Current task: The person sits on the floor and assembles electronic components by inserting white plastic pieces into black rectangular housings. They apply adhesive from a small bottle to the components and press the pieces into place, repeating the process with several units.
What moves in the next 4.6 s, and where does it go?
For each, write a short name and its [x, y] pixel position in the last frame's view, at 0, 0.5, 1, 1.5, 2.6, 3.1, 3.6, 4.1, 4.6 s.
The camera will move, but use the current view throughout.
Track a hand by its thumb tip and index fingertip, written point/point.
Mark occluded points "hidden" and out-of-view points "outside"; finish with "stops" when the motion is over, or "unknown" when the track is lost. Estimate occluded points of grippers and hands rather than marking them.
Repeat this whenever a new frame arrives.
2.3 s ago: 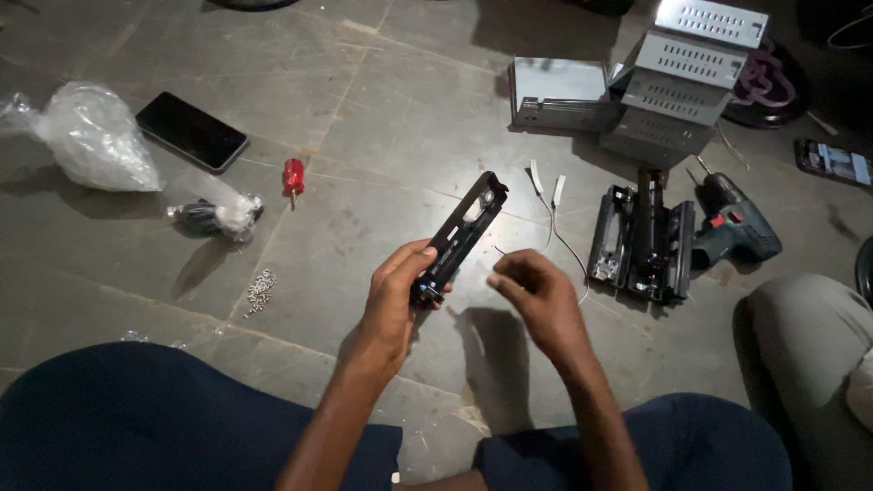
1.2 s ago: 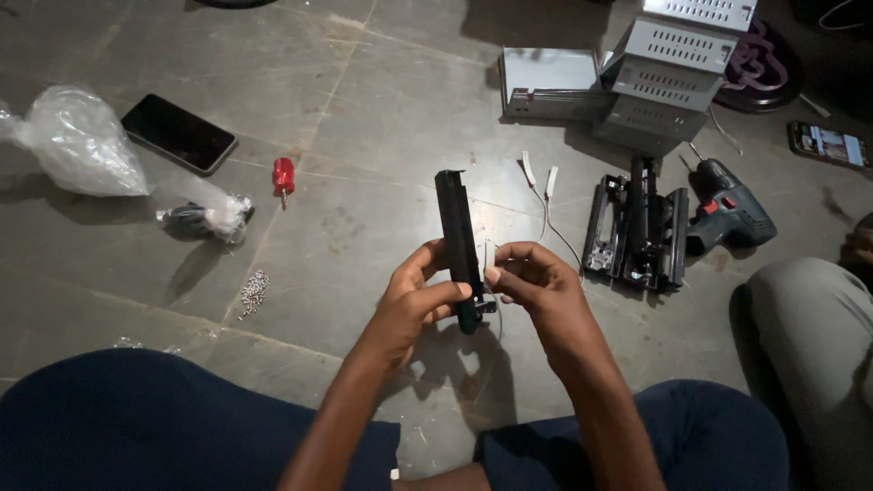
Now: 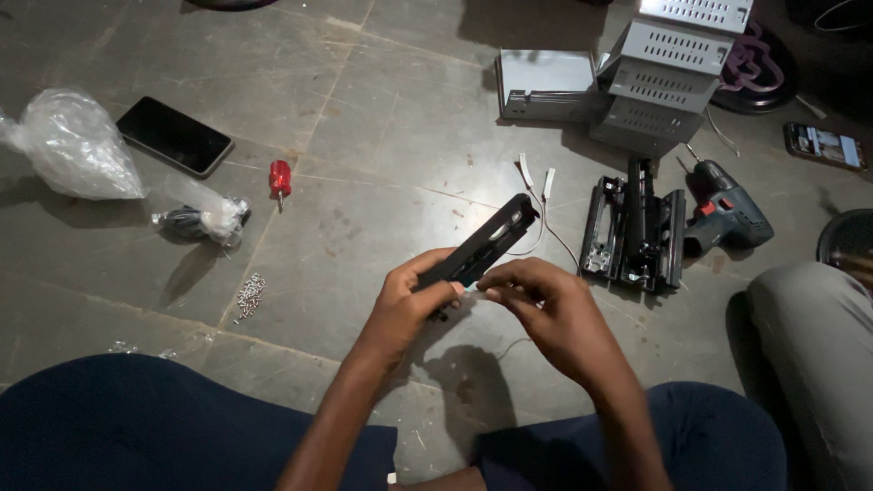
black rectangular plastic housing: [473, 250] [473, 251] [462, 235] [476, 248] [475, 254] stops
left hand: [458, 287]/[470, 260] [461, 284]/[467, 263] [452, 272]/[456, 246] [466, 281]/[469, 254] [460, 286]/[461, 263] [459, 284]/[464, 276] stops
right hand: [494, 299]/[487, 286] [486, 278]/[483, 255] [469, 278]/[466, 280] [470, 280]/[478, 291] [470, 280]/[474, 288] stops

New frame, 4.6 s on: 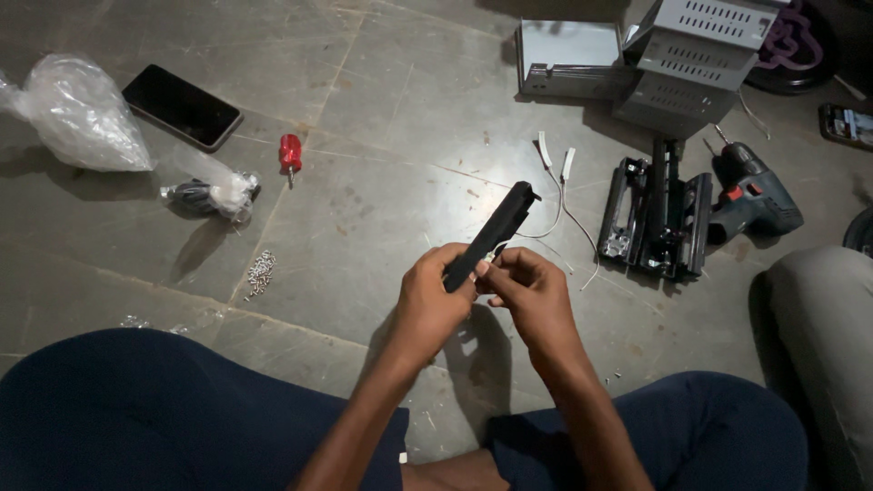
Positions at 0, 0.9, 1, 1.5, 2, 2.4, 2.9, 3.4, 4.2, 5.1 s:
black rectangular plastic housing: [488, 237] [475, 235] [464, 230] [438, 215] [440, 217] [434, 216] [418, 216] [421, 217] [422, 218] [432, 217]
white plastic strip with wire: [484, 262] [472, 261] [462, 257] [439, 242] [442, 242] [438, 241] [424, 244] [427, 244] [428, 245] [437, 243]
left hand: [483, 262]/[479, 257] [460, 270]/[458, 269] [451, 262]/[446, 262] [429, 253]/[425, 254] [432, 251]/[427, 251] [427, 253]/[423, 253] [418, 256]/[409, 258] [423, 258]/[415, 265] [424, 257]/[418, 262] [430, 257]/[423, 251]
right hand: [484, 265]/[484, 273] [549, 235]/[544, 237] [550, 233]/[549, 234] [539, 238]/[535, 239] [543, 234]/[536, 236] [556, 228]/[544, 230] [555, 227]/[537, 230] [555, 229]/[539, 233] [557, 227]/[540, 230] [552, 233]/[591, 201]

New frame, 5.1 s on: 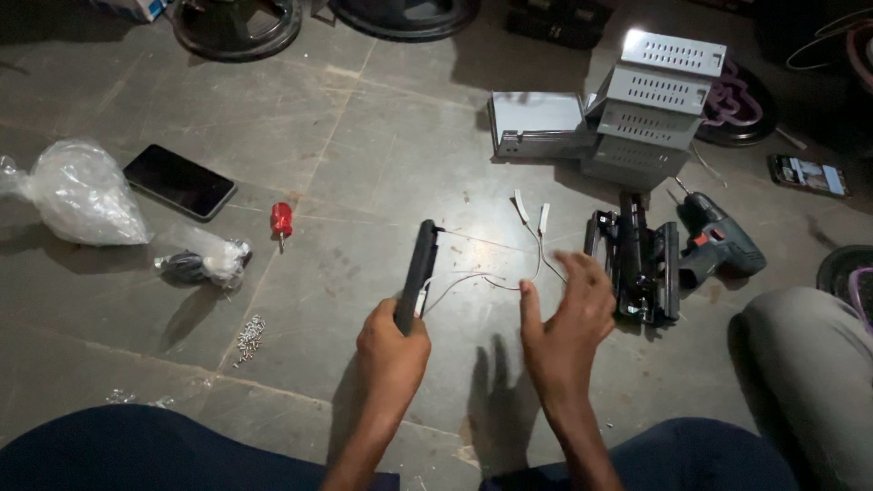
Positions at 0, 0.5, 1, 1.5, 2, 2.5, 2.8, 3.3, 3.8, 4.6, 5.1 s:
black rectangular plastic housing: [416, 277] [449, 289] [446, 282] [434, 285] stops
white plastic strip with wire: [421, 301] [446, 316] [452, 325] [446, 296] [447, 302] stops
left hand: [415, 315]/[409, 309] [439, 321]/[432, 316] [440, 316]/[432, 314] [444, 302]/[447, 302] [446, 319]/[438, 325] [431, 305]/[434, 310] [433, 308]/[433, 315] [437, 308]/[437, 310] [441, 308]/[437, 309] [434, 309]/[437, 313] [440, 312]/[443, 313]
right hand: [526, 288]/[558, 258] [473, 306]/[476, 300] [465, 330]/[466, 323] [453, 316]/[451, 316] [457, 320]/[462, 334] [443, 328]/[455, 337] [445, 333]/[450, 289] [446, 331]/[452, 291] [444, 324]/[463, 297] [451, 323]/[448, 292] [448, 319]/[451, 295]

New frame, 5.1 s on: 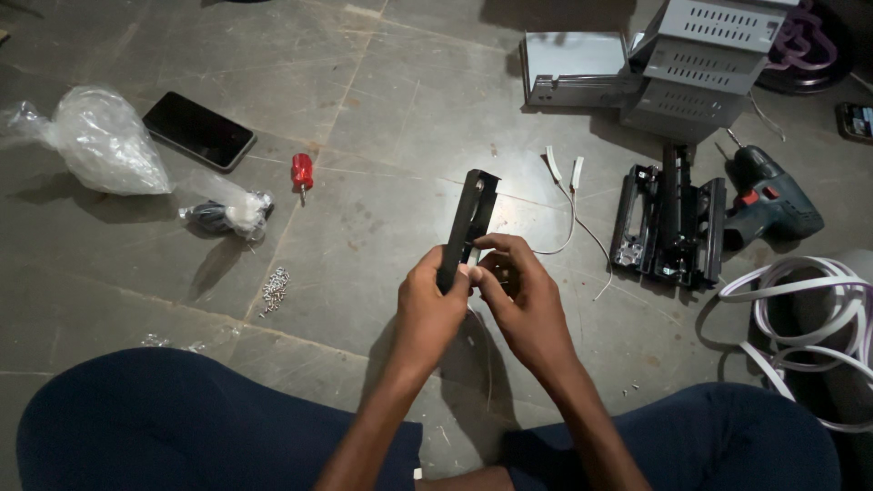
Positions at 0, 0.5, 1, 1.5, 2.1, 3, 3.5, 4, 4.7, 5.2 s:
black rectangular plastic housing: [465, 233] [474, 237] [497, 247] [474, 230] [488, 241] [338, 240] [163, 318] hidden [261, 351] [324, 295]
white plastic strip with wire: [473, 261] [485, 271] [497, 283] [481, 258] [499, 253] [352, 272] [245, 376] [271, 377] [293, 378] [344, 329]
left hand: [466, 265]/[470, 267] [471, 284]/[476, 268] [491, 282]/[494, 266] [478, 264]/[477, 255] [489, 271]/[477, 249] [349, 289]/[349, 274] [248, 416]/[242, 376] unknown
right hand: [475, 273]/[478, 248] [527, 250]/[535, 226] [500, 276]/[509, 238] [510, 259]/[516, 258] [507, 265]/[514, 264] [587, 316]/[606, 306] [461, 449]/[477, 416] [492, 448]/[506, 411] outside/[693, 435] outside/[444, 460]

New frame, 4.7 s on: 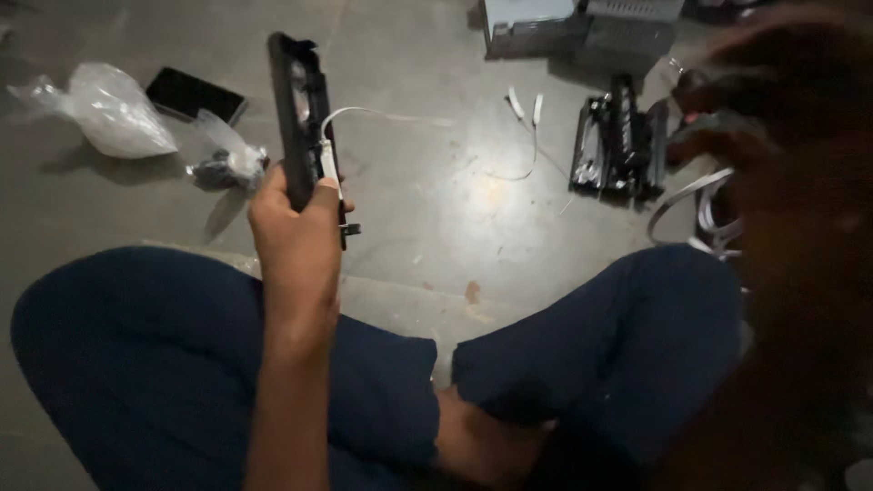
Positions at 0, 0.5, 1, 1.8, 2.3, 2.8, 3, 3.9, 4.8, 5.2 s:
black rectangular plastic housing: [306, 134] [347, 123] [337, 169] [329, 149] [350, 157] [411, 172] [414, 175] [428, 142] [422, 160] [427, 169]
white plastic strip with wire: [327, 162] [362, 156] [355, 190] [339, 178] [358, 181] [415, 197] [418, 195] [433, 185] [427, 183] hidden
left hand: [331, 171]/[339, 168] [362, 165]/[367, 158] [360, 200]/[363, 194] [342, 191]/[346, 188] [353, 197]/[356, 191] [403, 206]/[405, 188] [408, 204]/[409, 189] [419, 203]/[423, 174] [408, 193]/[410, 172] [413, 197]/[411, 178]
right hand: [653, 167]/[609, 154] [445, 293]/[440, 284] [431, 275]/[432, 267] [460, 264]/[458, 251] [503, 162]/[495, 142] [418, 195]/[435, 174] [418, 202]/[429, 168] [435, 188]/[448, 149] [437, 182]/[450, 177] [427, 196]/[425, 200]

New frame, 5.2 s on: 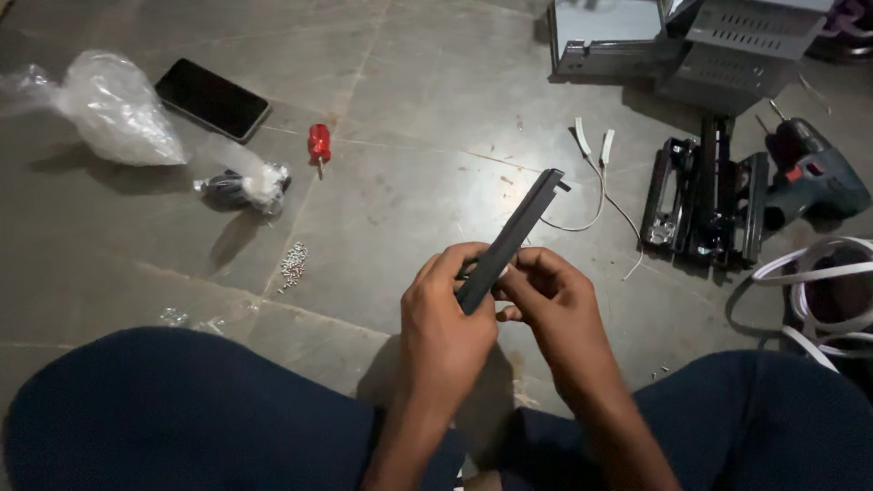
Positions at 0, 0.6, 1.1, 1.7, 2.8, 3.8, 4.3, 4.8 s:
black rectangular plastic housing: [510, 243] [527, 237] [525, 235] [522, 238] [526, 238] [515, 243] [487, 234] [480, 251]
white plastic strip with wire: hidden hidden hidden hidden hidden [521, 260] [491, 249] hidden
left hand: [492, 279]/[488, 253] [497, 281]/[501, 247] [496, 277]/[498, 240] [496, 274]/[501, 251] [492, 275]/[502, 251] [489, 275]/[486, 253] [479, 273]/[466, 267] [473, 279]/[468, 258]
right hand: [504, 270]/[498, 271] [523, 253]/[515, 255] [523, 256]/[515, 259] [519, 260]/[516, 263] [517, 258]/[514, 263] [521, 258]/[532, 243] [754, 159]/[762, 156] [845, 144]/outside

